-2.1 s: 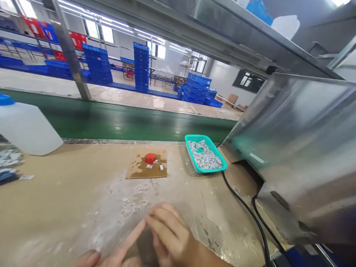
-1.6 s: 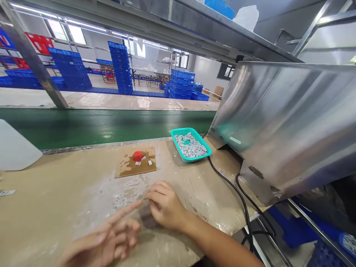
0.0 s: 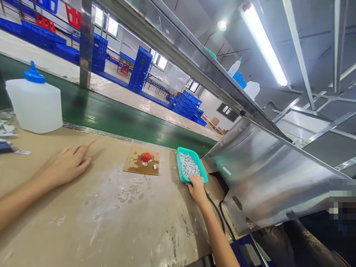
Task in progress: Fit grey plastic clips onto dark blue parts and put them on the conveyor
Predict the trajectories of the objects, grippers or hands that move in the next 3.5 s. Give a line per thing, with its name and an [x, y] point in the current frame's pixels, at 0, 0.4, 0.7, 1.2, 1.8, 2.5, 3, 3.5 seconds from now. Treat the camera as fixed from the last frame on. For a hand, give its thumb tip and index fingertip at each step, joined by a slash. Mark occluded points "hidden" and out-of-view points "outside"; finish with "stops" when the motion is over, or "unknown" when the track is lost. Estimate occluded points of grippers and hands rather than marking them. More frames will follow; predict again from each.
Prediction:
white squeeze bottle with blue nozzle: [37, 105] [37, 105] [37, 105] [37, 105] [111, 158] [116, 158] [119, 156] hidden
left hand: [91, 157]/[91, 142] [91, 157]/[94, 145] [88, 156]/[90, 144] [54, 107]/[7, 86] [112, 162]/[115, 151] [115, 159]/[122, 150] [119, 157]/[125, 147] unknown
right hand: [189, 185]/[189, 186] [190, 174]/[187, 166] [191, 170]/[188, 166] [193, 167]/[192, 166] [198, 167]/[194, 166] [199, 168]/[196, 166] stops

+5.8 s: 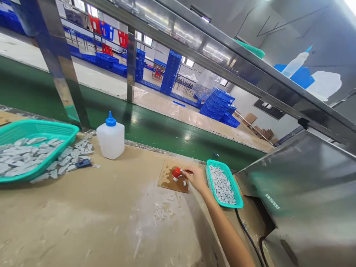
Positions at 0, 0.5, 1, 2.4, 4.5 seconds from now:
dark blue part with grey tip: hidden [210, 151] [210, 151] [176, 172] hidden
right hand: [184, 172]/[181, 173] [182, 171]/[179, 173] [183, 170]/[181, 170] [185, 177]/[183, 173] [220, 188]/[217, 185]

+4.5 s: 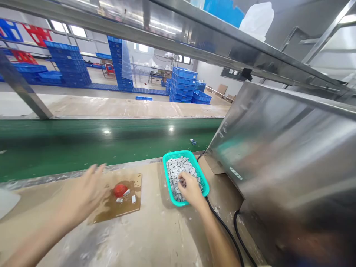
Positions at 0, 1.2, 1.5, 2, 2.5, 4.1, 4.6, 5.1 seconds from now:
dark blue part with grey tip: [193, 142] [37, 220] [61, 229] [62, 225] [67, 226] hidden hidden hidden
dark blue part with grey tip: hidden hidden hidden hidden hidden [201, 140] [201, 140] [194, 138]
small grey plastic clip: hidden [151, 177] [123, 190] [115, 189] [114, 189] hidden hidden hidden
right hand: [181, 183]/[177, 182] [152, 181]/[152, 179] [125, 190]/[123, 192] [119, 190]/[114, 194] [118, 189]/[113, 193] [170, 184]/[164, 179] [184, 178]/[181, 177] [189, 179]/[184, 175]

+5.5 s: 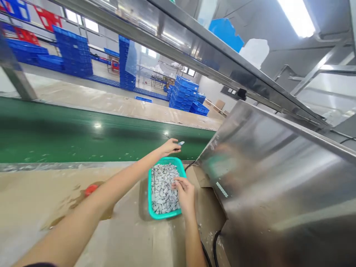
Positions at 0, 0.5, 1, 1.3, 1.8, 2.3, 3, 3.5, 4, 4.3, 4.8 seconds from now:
dark blue part with grey tip: [179, 144] outside outside outside outside [2, 253] outside [1, 255] hidden hidden hidden
dark blue part with grey tip: hidden hidden hidden hidden hidden hidden [197, 150] [197, 150] [197, 150] [197, 150] [170, 161]
small grey plastic clip: hidden [160, 181] [93, 194] [83, 195] [83, 194] [39, 235] [0, 265] hidden hidden hidden hidden
left hand: [180, 148]/[181, 146] outside outside/[17, 229] [4, 245]/[27, 229] outside/[10, 242] outside/[21, 242] outside/[25, 239] outside/[11, 237] [89, 189]/[99, 168] [178, 154]/[185, 147] [192, 150]/[191, 148]
right hand: [176, 183]/[173, 181] [155, 183]/[161, 177] [94, 197]/[96, 195] [86, 194]/[85, 200] [85, 194]/[84, 199] [45, 236]/[44, 234] [24, 264]/outside [158, 188]/[153, 177] [167, 191]/[165, 187] [168, 190]/[164, 189] [169, 185]/[166, 181]

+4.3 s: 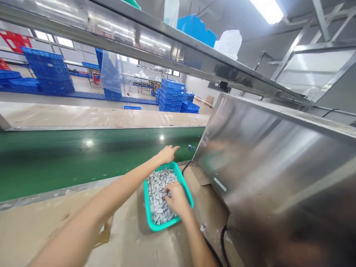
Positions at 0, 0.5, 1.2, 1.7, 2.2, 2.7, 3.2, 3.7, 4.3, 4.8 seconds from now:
dark blue part with grey tip: [191, 148] [164, 165] outside outside outside outside [5, 238] [17, 244] [19, 244] [13, 252]
small grey plastic clip: hidden hidden hidden outside [61, 262] [80, 214] [85, 216] [83, 214] [82, 213] [61, 230]
left hand: [172, 156]/[179, 148] [188, 149]/[186, 147] [59, 241]/[77, 229] outside outside [35, 224]/[39, 211] [39, 226]/[44, 215] [50, 232]/[56, 220] [53, 230]/[57, 220] [53, 236]/[60, 224]
right hand: [168, 195]/[163, 194] [167, 190]/[163, 187] [53, 252]/[60, 253] outside [73, 264]/outside [90, 214]/[79, 221] [92, 214]/[83, 222] [90, 214]/[80, 221] [89, 213]/[78, 220] [69, 228]/[56, 235]

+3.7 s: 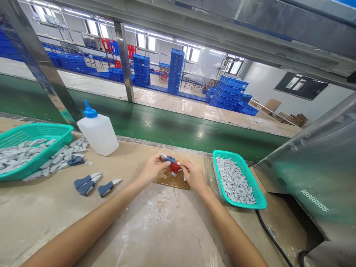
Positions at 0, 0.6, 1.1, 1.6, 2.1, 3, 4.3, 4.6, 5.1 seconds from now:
dark blue part with grey tip: [169, 159] [169, 160] [172, 161] [162, 163] hidden hidden [108, 170] stops
dark blue part with grey tip: hidden [252, 154] [252, 154] [252, 154] [252, 154] [243, 135] [151, 154] [144, 147] [148, 148]
small grey plastic clip: [179, 163] [180, 161] [177, 164] [170, 166] hidden hidden hidden hidden hidden
left hand: [173, 163]/[171, 158] [173, 162]/[171, 158] [176, 165]/[175, 161] [171, 163]/[171, 153] [145, 157]/[152, 147] [219, 138]/[220, 130] [179, 161]/[174, 154] [168, 154]/[171, 146] [171, 153]/[172, 149]
right hand: [182, 165]/[177, 167] [183, 164]/[178, 165] [181, 165]/[175, 166] [182, 166]/[178, 160] [230, 174]/[228, 167] [236, 164]/[229, 163] [180, 163]/[173, 165] [182, 164]/[177, 166] [180, 164]/[176, 167]

